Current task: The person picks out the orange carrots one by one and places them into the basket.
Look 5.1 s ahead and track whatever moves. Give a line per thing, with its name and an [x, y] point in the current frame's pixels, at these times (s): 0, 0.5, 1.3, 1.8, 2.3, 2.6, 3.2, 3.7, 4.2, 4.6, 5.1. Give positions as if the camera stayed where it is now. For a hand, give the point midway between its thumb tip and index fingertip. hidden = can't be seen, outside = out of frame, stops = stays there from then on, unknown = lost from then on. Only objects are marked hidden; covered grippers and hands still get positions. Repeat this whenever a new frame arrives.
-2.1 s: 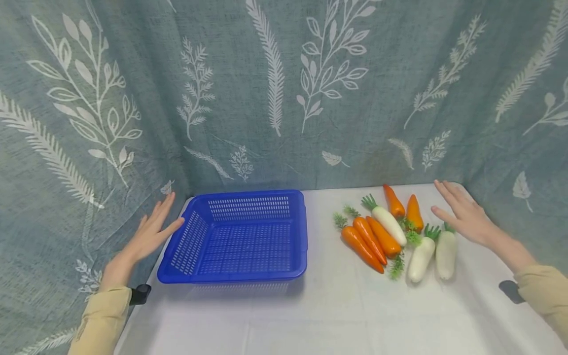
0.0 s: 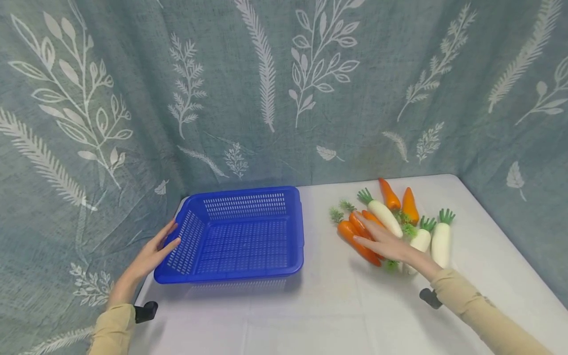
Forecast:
orange carrot with green top: [357, 242] [357, 242] [352, 241] [350, 242] [351, 241] [350, 242] [349, 240] [351, 234] [354, 226] [355, 220] [354, 215]
right hand: [341, 223] [339, 226] [336, 231] [335, 231] [335, 231] [335, 231] [333, 229] [335, 226] [338, 215] [339, 211] [339, 204]

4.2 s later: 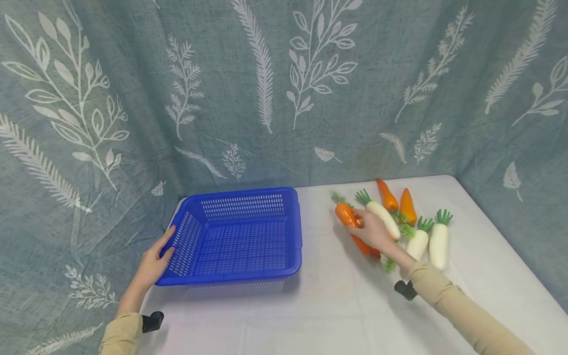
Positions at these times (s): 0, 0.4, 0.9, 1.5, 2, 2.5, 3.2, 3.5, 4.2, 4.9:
orange carrot with green top: [352, 228] [352, 222] [352, 216] [343, 215] [327, 216] [309, 216] [282, 222] [272, 226] [261, 232] [258, 245]
right hand: [336, 217] [337, 212] [337, 206] [328, 204] [313, 205] [296, 206] [272, 213] [263, 216] [253, 223] [251, 237]

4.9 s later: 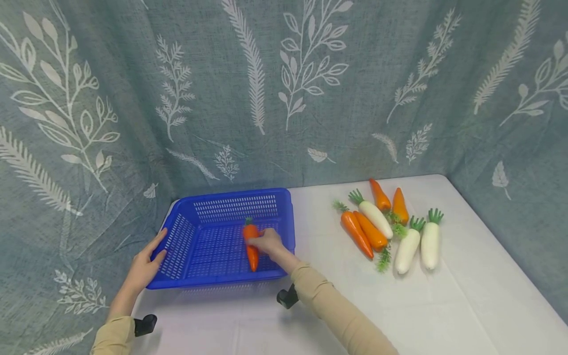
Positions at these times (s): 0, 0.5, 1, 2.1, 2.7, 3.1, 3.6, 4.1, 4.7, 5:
orange carrot with green top: [251, 246] [243, 249] [221, 266] stops
right hand: [244, 238] [242, 237] [238, 239] [237, 230] [251, 225] [268, 219] [295, 218] [319, 214] [338, 216] [339, 218]

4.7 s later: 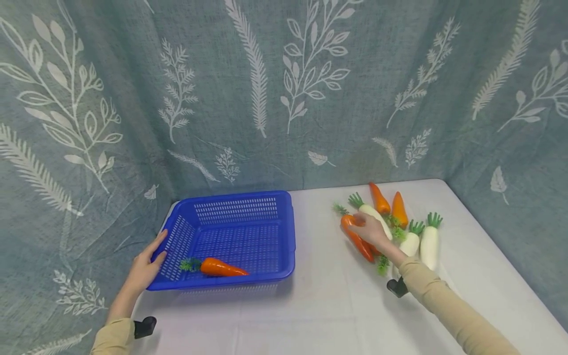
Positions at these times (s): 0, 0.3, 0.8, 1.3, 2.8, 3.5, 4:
orange carrot with green top: [357, 237] [357, 236] [352, 237] [349, 238] [350, 233] [355, 215] [354, 210]
right hand: [338, 219] [339, 220] [335, 224] [333, 226] [335, 220] [338, 202] [338, 196]

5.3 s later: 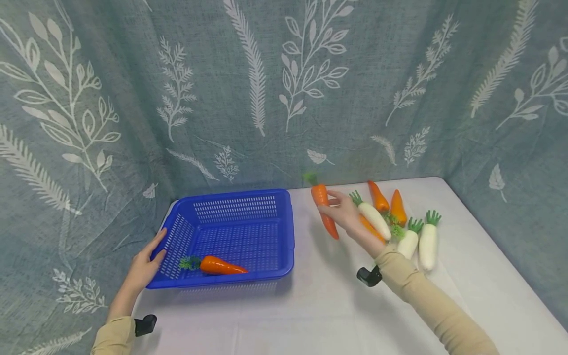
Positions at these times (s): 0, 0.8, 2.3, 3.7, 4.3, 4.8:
orange carrot with green top: [325, 209] [308, 216] [273, 224] [254, 246] [243, 255] [244, 254]
right hand: [312, 198] [296, 205] [261, 213] [243, 235] [238, 238] [236, 238]

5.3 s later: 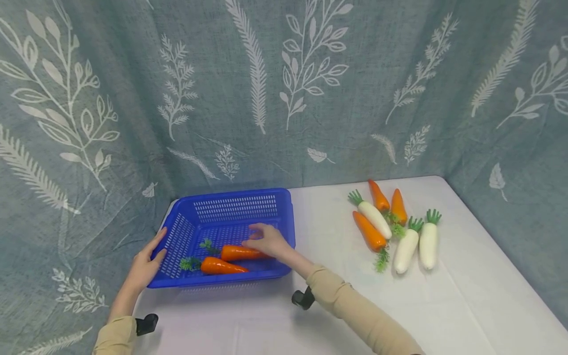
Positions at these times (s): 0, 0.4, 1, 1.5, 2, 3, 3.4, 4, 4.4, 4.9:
right hand: [236, 234] [241, 233] [277, 224] [306, 223] [328, 225] [355, 220] [355, 222] [349, 229] stops

